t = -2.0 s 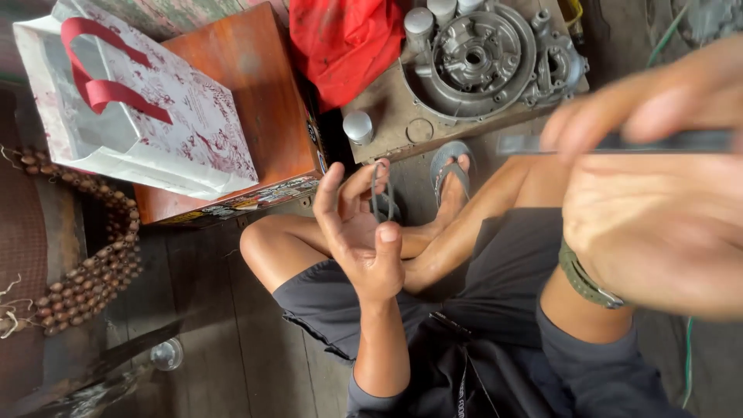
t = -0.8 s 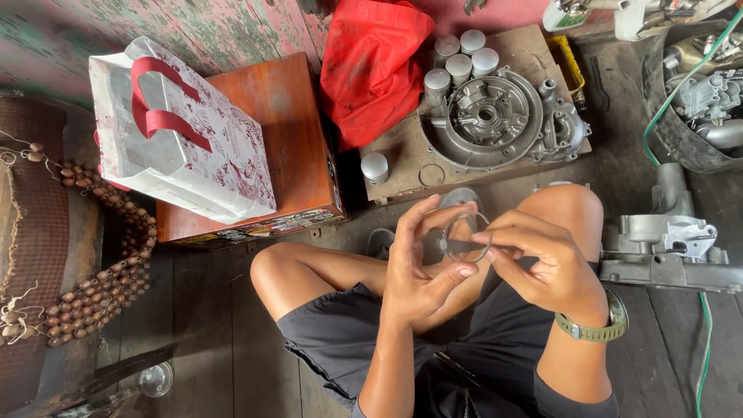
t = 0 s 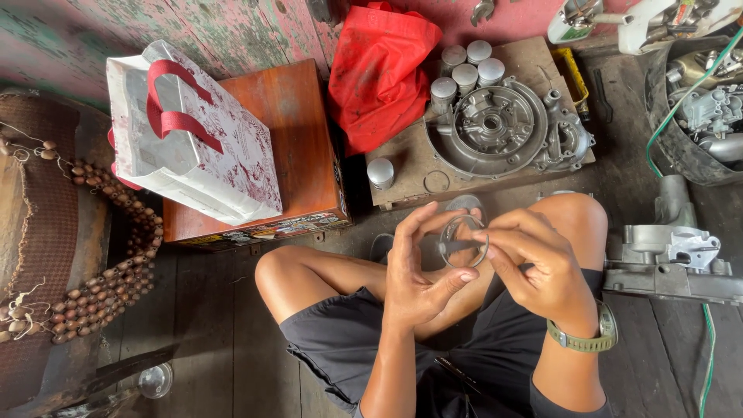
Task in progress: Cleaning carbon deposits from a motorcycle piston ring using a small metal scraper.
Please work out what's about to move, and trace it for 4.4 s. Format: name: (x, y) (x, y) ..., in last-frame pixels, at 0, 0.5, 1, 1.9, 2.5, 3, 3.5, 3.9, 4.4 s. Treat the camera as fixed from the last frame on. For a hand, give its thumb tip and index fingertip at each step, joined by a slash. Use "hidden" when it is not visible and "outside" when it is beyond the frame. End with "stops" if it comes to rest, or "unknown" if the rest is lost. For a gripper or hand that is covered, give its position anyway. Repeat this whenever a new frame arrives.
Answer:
thin metal piston ring: (463, 242) (462, 244) (459, 240) (454, 237) (462, 237) (471, 234) (468, 240) (469, 256) (467, 255)
small flat metal scraper: (474, 245) (473, 235) (466, 242) (462, 244) (471, 245) (476, 241) (476, 248) (494, 254) (489, 255)
left hand: (486, 275)/(436, 199) (486, 276)/(439, 203) (485, 276)/(436, 203) (472, 263)/(431, 203) (483, 271)/(444, 205) (490, 267)/(452, 199) (496, 275)/(454, 203) (497, 294)/(443, 230) (489, 294)/(439, 236)
right hand: (487, 242)/(473, 240) (488, 239)/(474, 235) (481, 245)/(467, 240) (472, 246)/(458, 239) (480, 249)/(467, 240) (481, 243)/(472, 235) (479, 247)/(468, 238) (481, 256)/(470, 244) (476, 258)/(465, 244)

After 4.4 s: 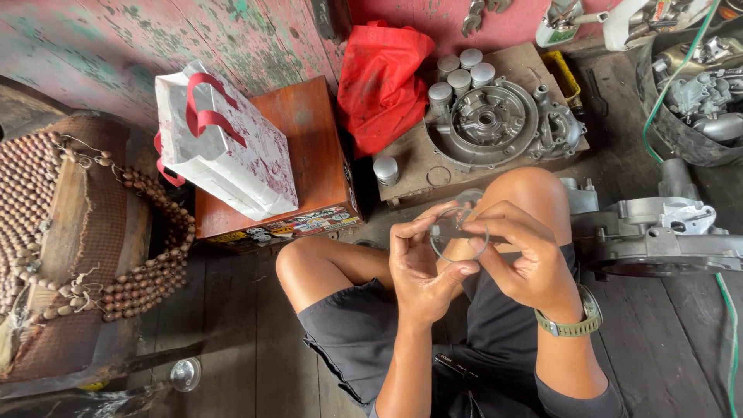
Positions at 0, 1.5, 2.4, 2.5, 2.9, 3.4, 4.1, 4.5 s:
thin metal piston ring: (460, 236) (439, 223) (444, 224) (445, 222) (446, 228) (447, 229) (426, 211) (416, 205)
small flat metal scraper: (481, 236) (456, 227) (457, 228) (456, 232) (460, 233) (460, 238) (441, 223) (435, 213)
left hand: (480, 268)/(435, 221) (457, 248)/(411, 210) (461, 250)/(417, 209) (463, 253)/(419, 212) (464, 261)/(417, 216) (464, 261)/(419, 215) (438, 238)/(404, 199) (424, 226)/(390, 182)
right hand: (469, 239)/(457, 226) (452, 228)/(443, 214) (458, 231)/(449, 218) (458, 235)/(448, 222) (461, 237)/(451, 222) (464, 245)/(452, 228) (445, 226)/(430, 211) (441, 219)/(426, 204)

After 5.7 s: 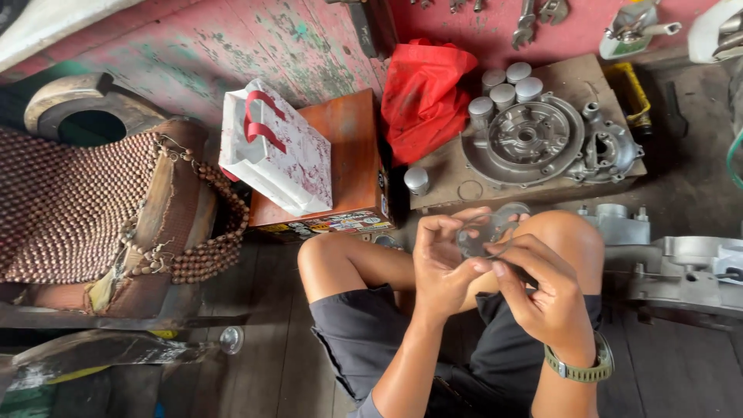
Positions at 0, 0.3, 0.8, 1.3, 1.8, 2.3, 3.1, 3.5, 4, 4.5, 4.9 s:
thin metal piston ring: (488, 236) (501, 245) (474, 268) (411, 268) (414, 256) (418, 261) (429, 259) (463, 256) (456, 256) (427, 256) (415, 250)
small flat metal scraper: (496, 258) (507, 269) (485, 294) (422, 288) (427, 273) (437, 280) (443, 276) (471, 275) (463, 276) (443, 272) (433, 265)
left hand: (494, 270)/(457, 231) (507, 277)/(470, 240) (486, 295)/(449, 249) (417, 294)/(392, 246) (415, 285)/(393, 253) (421, 289)/(401, 261) (439, 289)/(409, 232) (475, 289)/(436, 249) (462, 287)/(430, 251) (434, 280)/(408, 240) (408, 274)/(414, 221)
right hand: (495, 271)/(493, 260) (510, 278)/(503, 265) (488, 288)/(474, 279) (426, 286)/(411, 279) (431, 278)/(416, 271) (443, 285)/(427, 273) (450, 279)/(433, 269) (476, 274)/(460, 261) (466, 272)/(451, 266) (447, 276)/(433, 267) (435, 272)/(422, 264)

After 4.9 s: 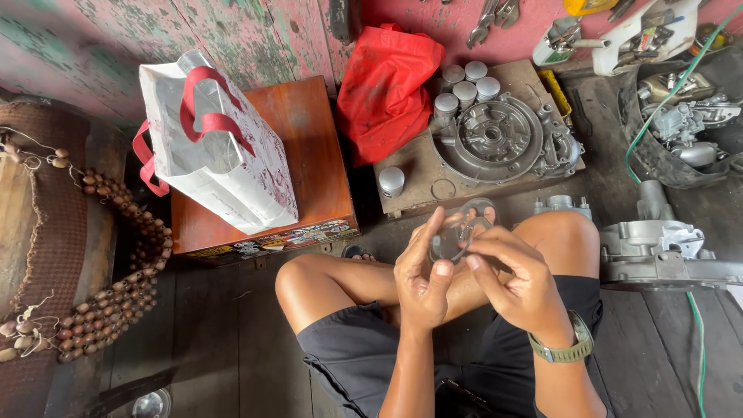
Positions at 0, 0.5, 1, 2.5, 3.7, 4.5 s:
thin metal piston ring: (452, 238) (451, 246) (463, 247) (466, 245) (449, 244) (454, 243)
left hand: (452, 263)/(445, 209) (463, 269)/(430, 232) (478, 276)/(440, 225) (489, 280)/(437, 242) (473, 273)/(425, 239) (475, 269)/(432, 217)
right hand: (469, 259)/(455, 253) (464, 261)/(450, 252) (470, 271)/(463, 254) (467, 274)/(468, 253) (475, 261)/(458, 254) (468, 260)/(451, 252)

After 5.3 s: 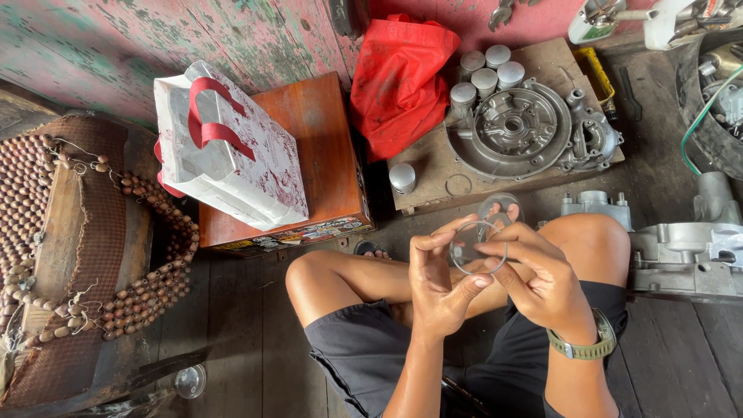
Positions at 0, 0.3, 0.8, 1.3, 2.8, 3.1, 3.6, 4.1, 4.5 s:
small flat metal scraper: (485, 255) (485, 254) (490, 247) (489, 248) (493, 240) (498, 244) (503, 242) stops
left hand: (495, 279)/(455, 238) (496, 279)/(455, 237) (500, 284)/(456, 243) (503, 285)/(452, 244) (509, 274)/(448, 249) (513, 277)/(451, 251) (514, 274)/(446, 246) (506, 264)/(441, 221) (507, 261)/(459, 213)
right hand: (488, 259)/(476, 249) (486, 259)/(476, 247) (485, 255)/(479, 240) (486, 253)/(481, 240) (490, 240)/(490, 229) (491, 238)/(492, 228) (492, 236)/(494, 228) (497, 234)/(495, 225) (498, 234)/(498, 226)

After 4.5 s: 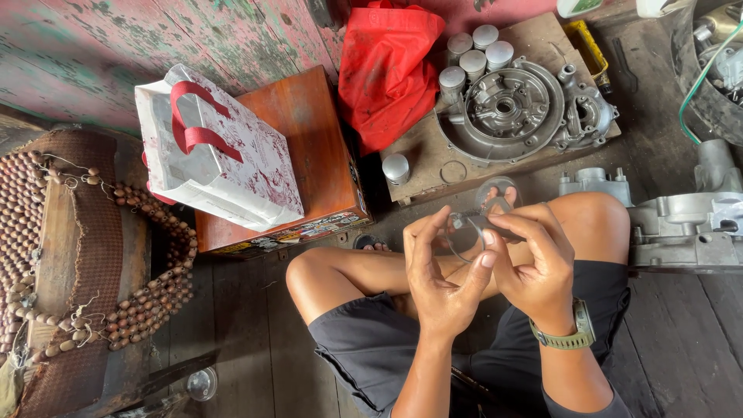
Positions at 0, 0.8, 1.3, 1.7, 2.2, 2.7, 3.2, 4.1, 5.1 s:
thin metal piston ring: (464, 238) (447, 240) (458, 237) (461, 245) (458, 241) (457, 241) (456, 243) (454, 232) (445, 241)
small flat metal scraper: (492, 228) (515, 219) (504, 219) (503, 216) (500, 221) (495, 223) (485, 218) (491, 221) (495, 231)
left hand: (496, 251)/(447, 205) (470, 257)/(442, 210) (476, 262)/(448, 207) (476, 263)/(454, 208) (492, 252)/(447, 204) (485, 250)/(448, 206) (484, 252)/(446, 207) (473, 252)/(444, 205) (474, 256)/(445, 210)
right hand: (487, 223)/(486, 215) (504, 230)/(510, 214) (502, 230)/(506, 215) (499, 232)/(505, 213) (502, 222)/(500, 214) (499, 218)/(494, 210) (496, 215)/(490, 207) (491, 228)/(492, 214) (493, 243)/(495, 222)

